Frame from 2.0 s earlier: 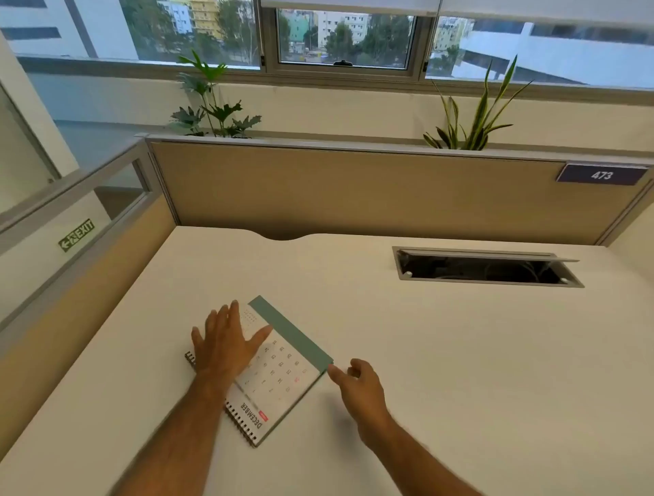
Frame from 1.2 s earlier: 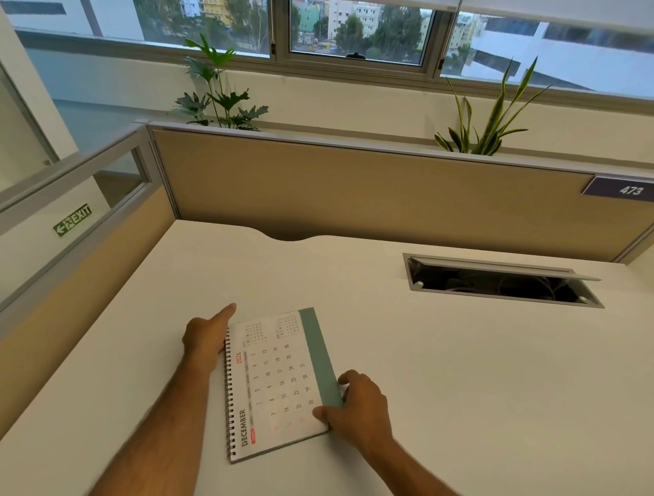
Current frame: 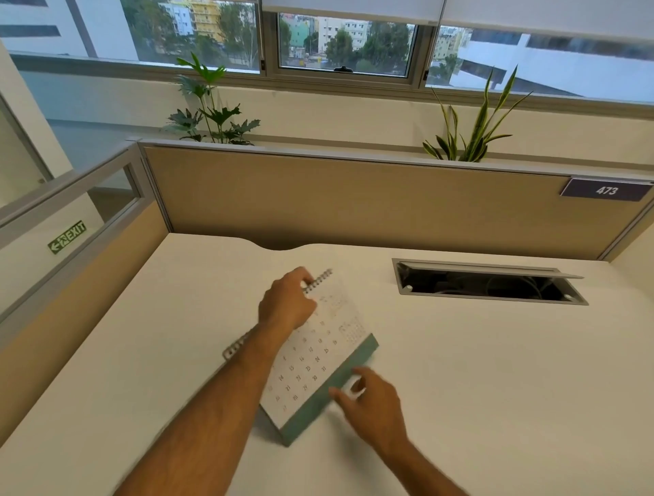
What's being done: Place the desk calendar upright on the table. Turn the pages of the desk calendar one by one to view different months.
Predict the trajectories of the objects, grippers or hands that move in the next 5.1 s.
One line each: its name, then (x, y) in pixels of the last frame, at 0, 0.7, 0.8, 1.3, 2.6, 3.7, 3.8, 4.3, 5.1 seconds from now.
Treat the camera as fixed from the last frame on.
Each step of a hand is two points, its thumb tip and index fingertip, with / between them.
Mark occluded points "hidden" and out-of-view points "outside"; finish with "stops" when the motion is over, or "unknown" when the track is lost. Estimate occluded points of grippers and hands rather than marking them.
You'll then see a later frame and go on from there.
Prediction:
spiral-bound desk calendar: (305, 356) (347, 336) (341, 334) (342, 334) (344, 348) (351, 276) stops
left hand: (312, 298)/(312, 284) (328, 298)/(310, 276) (280, 299)/(274, 293) (281, 332)/(270, 332) (296, 369)/(280, 358) (317, 291)/(301, 291) (317, 290)/(302, 289) (320, 300)/(301, 286) (309, 309)/(300, 289)
right hand: (325, 389)/(348, 366) (386, 347)/(387, 330) (386, 347)/(388, 329) (384, 349)/(406, 338) (389, 361)/(389, 355) (385, 281)/(387, 274) (384, 281)/(387, 273) (383, 280)/(389, 276) (386, 288)/(401, 281)

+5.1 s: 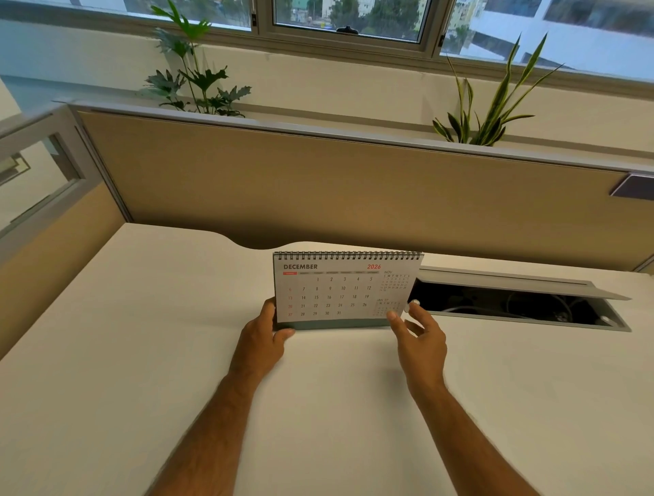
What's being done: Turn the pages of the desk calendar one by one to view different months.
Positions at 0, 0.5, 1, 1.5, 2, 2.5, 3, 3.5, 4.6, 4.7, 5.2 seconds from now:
left hand: (290, 331)/(281, 306) (282, 335)/(279, 304) (291, 331)/(283, 305) (294, 334)/(279, 307) (285, 362)/(241, 319) stops
right hand: (390, 313)/(409, 302) (406, 317)/(404, 325) (501, 216)/(416, 231) (460, 239)/(429, 246) (397, 309)/(408, 296) (402, 308)/(413, 309) (412, 306)/(417, 318) (508, 214)/(415, 233) (403, 306)/(408, 306) (402, 306)/(410, 315) (446, 268)/(418, 276)

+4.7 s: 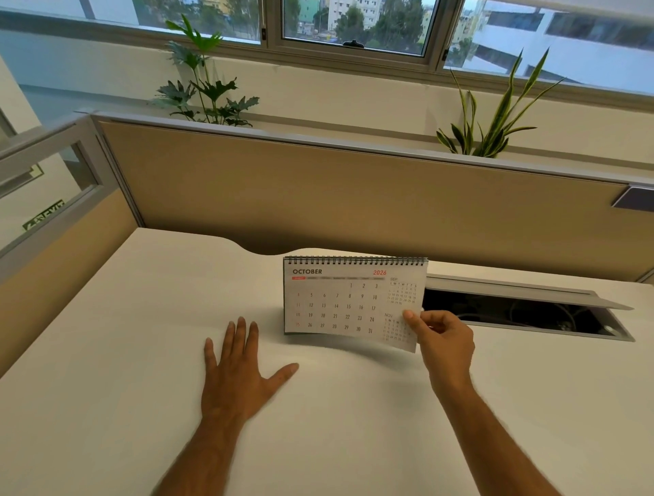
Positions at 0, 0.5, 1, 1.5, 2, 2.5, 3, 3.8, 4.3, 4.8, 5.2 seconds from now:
right hand: (407, 312)/(414, 320) (451, 274)/(423, 282) (463, 221)/(400, 247) (425, 294)/(419, 291) (411, 306)/(418, 305) (423, 295)/(408, 303) (509, 229)/(410, 239) (414, 308)/(415, 296) (410, 309)/(416, 296) (411, 305)/(418, 308) (452, 269)/(405, 289)

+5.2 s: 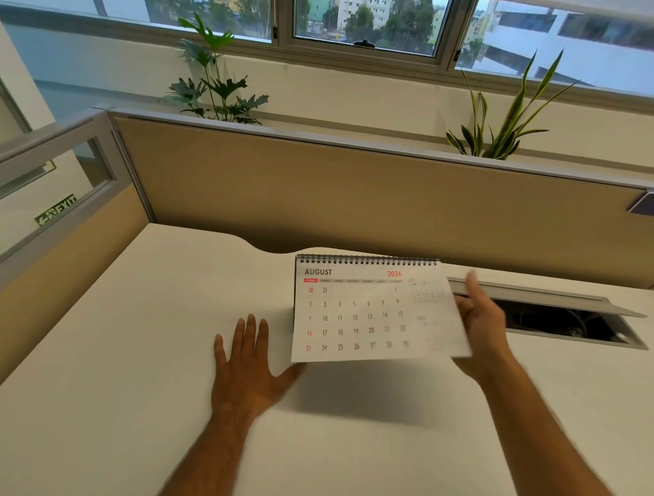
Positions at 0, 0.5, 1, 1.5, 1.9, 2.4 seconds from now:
right hand: (466, 272)/(417, 290) (486, 234)/(411, 245) (471, 262)/(447, 266) (419, 312)/(425, 305) (440, 291)/(411, 302) (510, 240)/(413, 248)

